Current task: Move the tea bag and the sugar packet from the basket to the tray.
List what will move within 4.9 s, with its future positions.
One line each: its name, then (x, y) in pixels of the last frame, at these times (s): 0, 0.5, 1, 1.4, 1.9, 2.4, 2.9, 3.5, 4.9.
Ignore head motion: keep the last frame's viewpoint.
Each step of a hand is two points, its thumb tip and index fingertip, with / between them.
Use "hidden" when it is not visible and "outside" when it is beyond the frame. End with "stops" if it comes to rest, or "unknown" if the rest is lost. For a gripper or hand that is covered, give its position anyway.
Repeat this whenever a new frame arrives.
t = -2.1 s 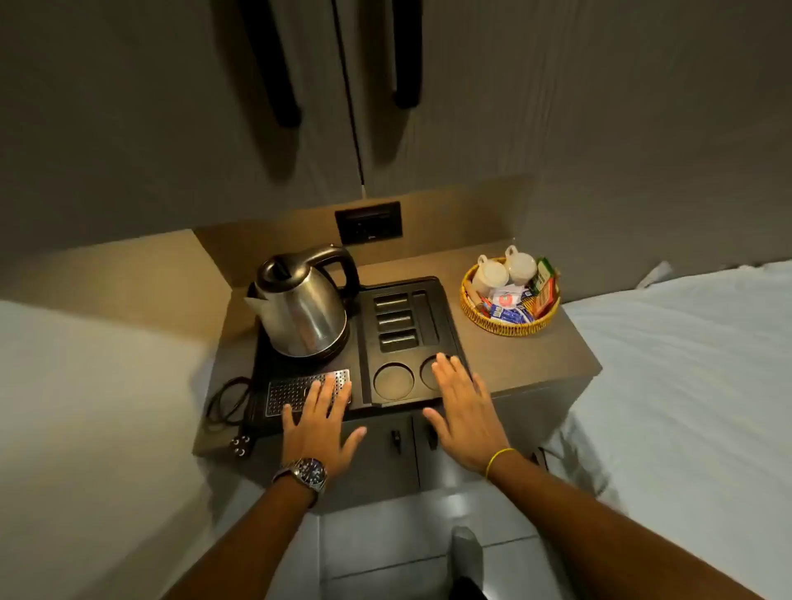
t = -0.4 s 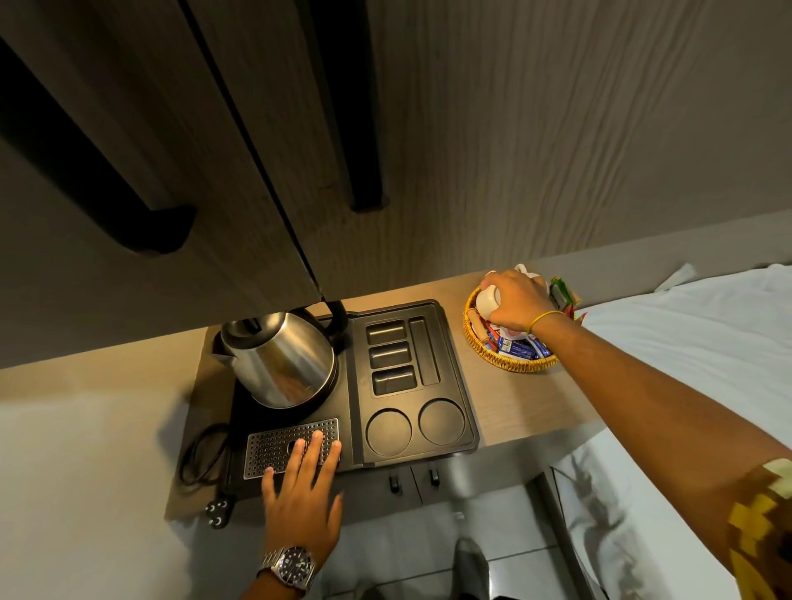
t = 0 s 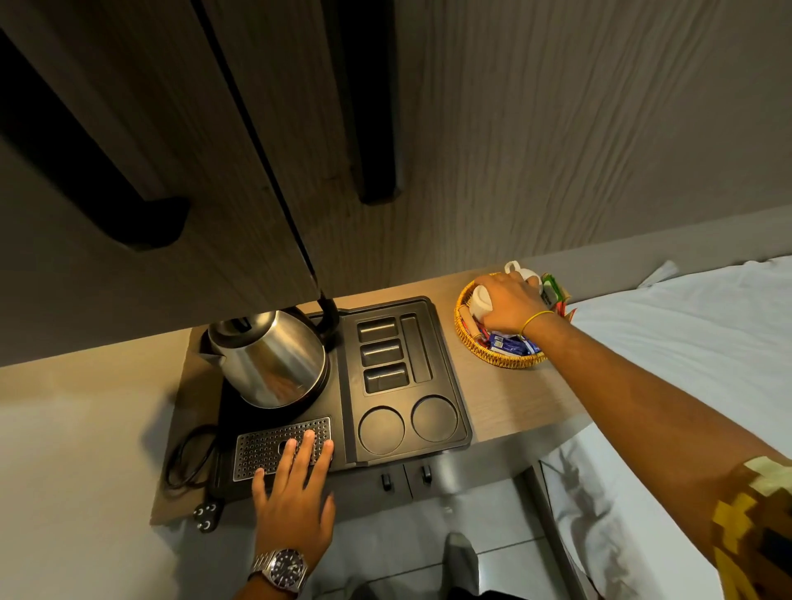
green tea bag packets: (552, 291) (552, 291) (548, 287) (551, 277) (380, 319) (369, 323) (374, 315) stops
red Classic Assam tea bag packets: (561, 309) (561, 309) (561, 309) (561, 309) (561, 309) (561, 309) (546, 311) (530, 313) (371, 348)
left hand: (332, 518)/(325, 448) (332, 520)/(327, 450) (332, 518)/(327, 451) (334, 525)/(328, 452) (332, 529)/(328, 452) (332, 526)/(328, 448) (337, 534)/(333, 456) (337, 531)/(334, 457) (331, 526)/(327, 447)
right hand: (483, 320)/(480, 287) (568, 295)/(583, 285) (549, 299)/(560, 299) (549, 272)/(554, 286) (385, 311)/(389, 311) (375, 320)/(378, 314) (517, 309)/(530, 295) (507, 328)/(534, 302) (380, 356)/(375, 337)

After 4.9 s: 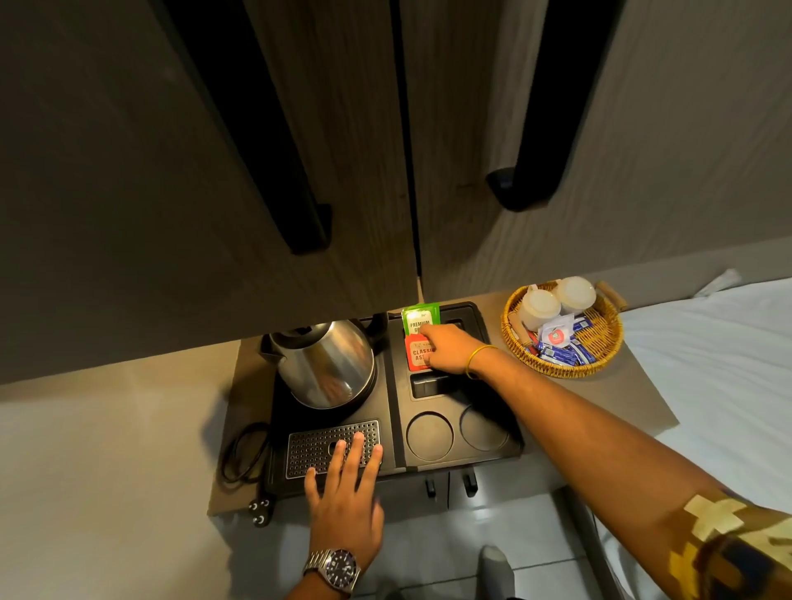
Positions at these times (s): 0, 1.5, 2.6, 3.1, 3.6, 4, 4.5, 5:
white sugar packet with red logo: (557, 333) (561, 328) (426, 382) stops
blue sachets: (566, 354) (566, 354) (566, 354) (566, 354) (565, 348) (560, 345) (567, 323) (471, 359)
right hand: (428, 360)/(422, 341) (575, 321)/(576, 318) (436, 377)/(435, 363) (581, 333)/(585, 338) (552, 348)/(560, 348) (556, 358)/(548, 350) (568, 331)/(563, 325) (473, 365)/(459, 355)

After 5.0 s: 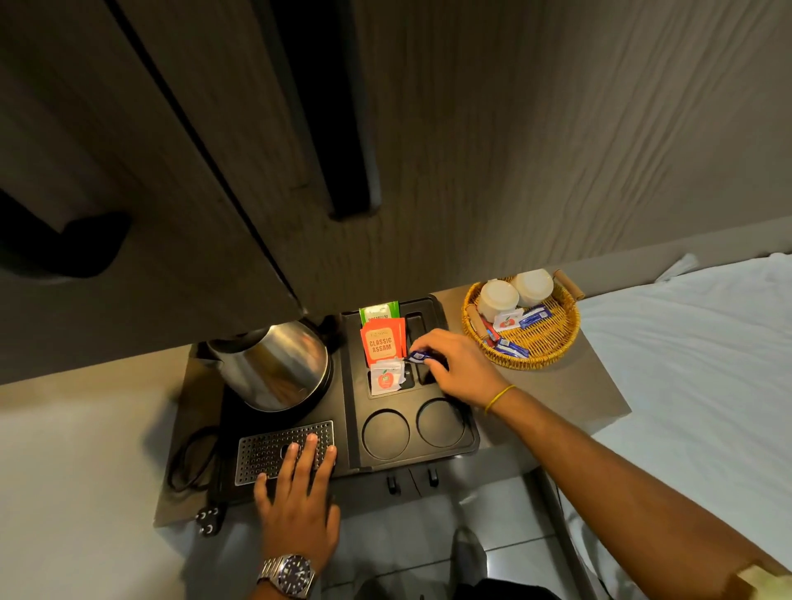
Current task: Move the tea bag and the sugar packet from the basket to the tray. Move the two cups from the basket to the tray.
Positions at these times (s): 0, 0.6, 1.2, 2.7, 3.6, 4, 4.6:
red coffee stick sachets: (490, 332) (490, 332) (490, 332) (488, 318) (421, 329) (416, 327) (418, 334)
right hand: (428, 361)/(413, 351) (441, 381)/(427, 377) (427, 378)/(416, 349) (500, 330)/(491, 320) (426, 333)/(425, 332) (419, 327)/(427, 330) (486, 327)/(486, 290)

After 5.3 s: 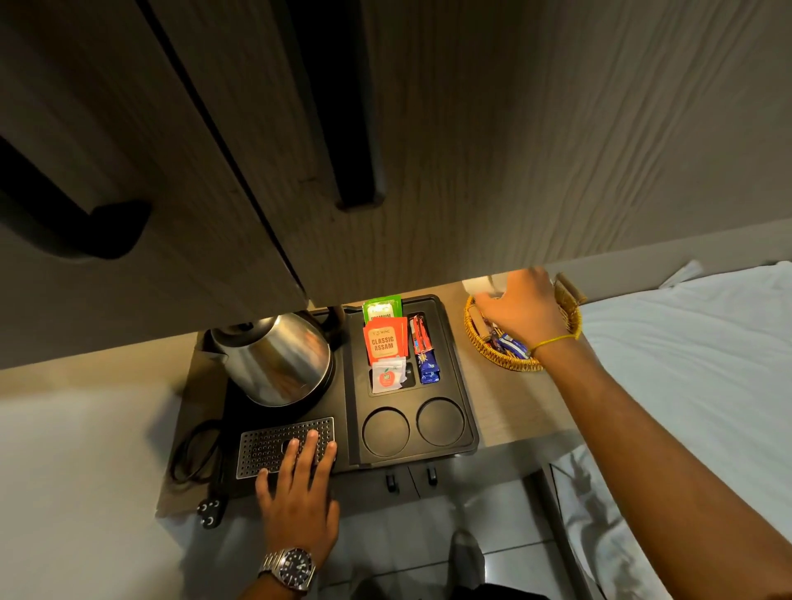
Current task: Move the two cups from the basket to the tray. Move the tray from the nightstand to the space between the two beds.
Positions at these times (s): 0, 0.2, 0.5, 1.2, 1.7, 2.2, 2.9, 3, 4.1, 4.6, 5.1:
green tea bag packets: (381, 308) (381, 308) (381, 308) (381, 308) (381, 308) (381, 308) (381, 308) (381, 308) (381, 308) (375, 329) (371, 300)
red Classic Assam tea bag packets: (385, 339) (385, 339) (385, 339) (385, 339) (385, 339) (385, 339) (385, 339) (385, 339) (385, 339) (383, 360) (380, 333)
white sugar packet with red logo: (387, 375) (387, 375) (387, 375) (387, 375) (387, 375) (387, 375) (387, 375) (387, 375) (387, 375) (388, 398) (386, 373)
blue sachets: (428, 367) (428, 367) (428, 367) (428, 367) (428, 367) (428, 367) (428, 367) (428, 367) (428, 367) (429, 388) (431, 366)
red coffee stick sachets: (420, 334) (420, 334) (420, 334) (420, 334) (420, 334) (420, 334) (420, 334) (420, 334) (420, 334) (421, 354) (421, 329)
white cup: (485, 287) (425, 337) (379, 426) (381, 425) (383, 427) (383, 427) (383, 427) (383, 427) (383, 427) (386, 452) (390, 431)
white cup: (535, 288) (535, 288) (535, 288) (535, 288) (503, 299) (469, 311) (430, 417) (431, 416) (436, 422) (448, 441) (456, 419)
black serving tray: (348, 395) (348, 395) (348, 395) (348, 395) (348, 395) (348, 395) (348, 395) (348, 395) (347, 392) (343, 417) (341, 398)
steel electric kettle: (276, 358) (276, 358) (276, 358) (276, 358) (276, 358) (276, 358) (276, 358) (276, 358) (276, 358) (261, 370) (243, 348)
left hand: (338, 532)/(334, 451) (338, 531)/(333, 452) (337, 526)/(334, 448) (339, 537)/(338, 452) (343, 550)/(341, 452) (337, 526)/(335, 451) (335, 516)/(333, 447) (335, 517)/(333, 448) (240, 412)/(215, 447) (225, 428)/(232, 468) (197, 407)/(210, 455)
right hand: (479, 302)/(492, 286) (419, 368)/(415, 324) (375, 453)/(367, 408) (386, 407)/(395, 349) (505, 297)/(524, 291) (454, 340)/(460, 318) (420, 440)/(420, 404) (420, 440)/(419, 404) (434, 393)/(463, 409) (447, 399)/(446, 431) (456, 384)/(454, 405)

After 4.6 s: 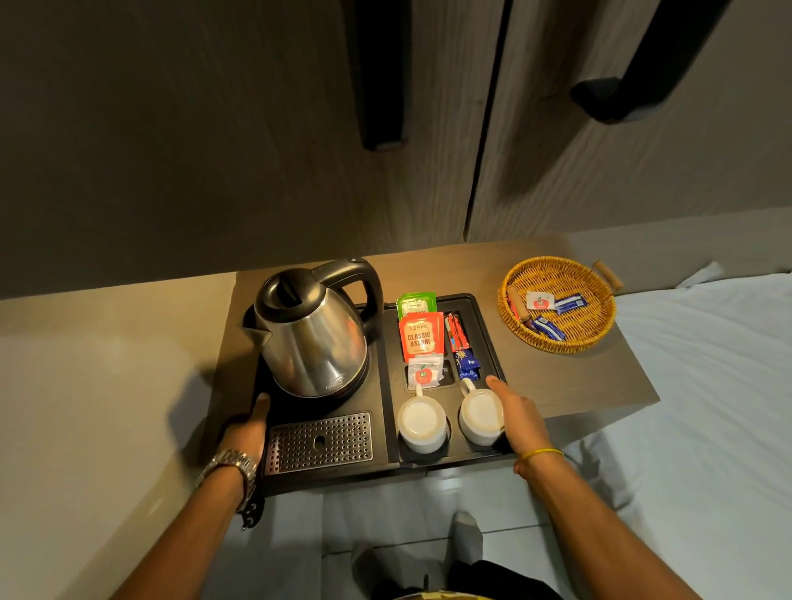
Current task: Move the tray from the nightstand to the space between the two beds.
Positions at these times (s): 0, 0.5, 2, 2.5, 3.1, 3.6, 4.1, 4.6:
green tea bag packets: (416, 304) (416, 275) hidden hidden hidden hidden outside outside
red Classic Assam tea bag packets: (421, 335) (423, 307) hidden hidden hidden hidden outside outside
white sugar packet with red logo: (424, 372) (427, 346) hidden hidden hidden hidden outside outside
blue sachets: (467, 364) (474, 342) hidden hidden hidden hidden outside outside
red coffee stick sachets: (457, 332) (462, 306) hidden hidden hidden hidden outside outside
white cup: (422, 423) (431, 402) outside hidden hidden outside outside outside
white cup: (483, 416) (496, 395) hidden hidden hidden hidden outside outside
black serving tray: (381, 387) (383, 367) hidden hidden hidden hidden outside outside
steel electric kettle: (312, 334) (300, 310) hidden hidden hidden hidden outside outside
left hand: (265, 390)/(268, 430) (247, 366)/(254, 414) outside outside outside outside outside outside
right hand: (487, 375)/(480, 406) (496, 362)/(492, 382) unknown

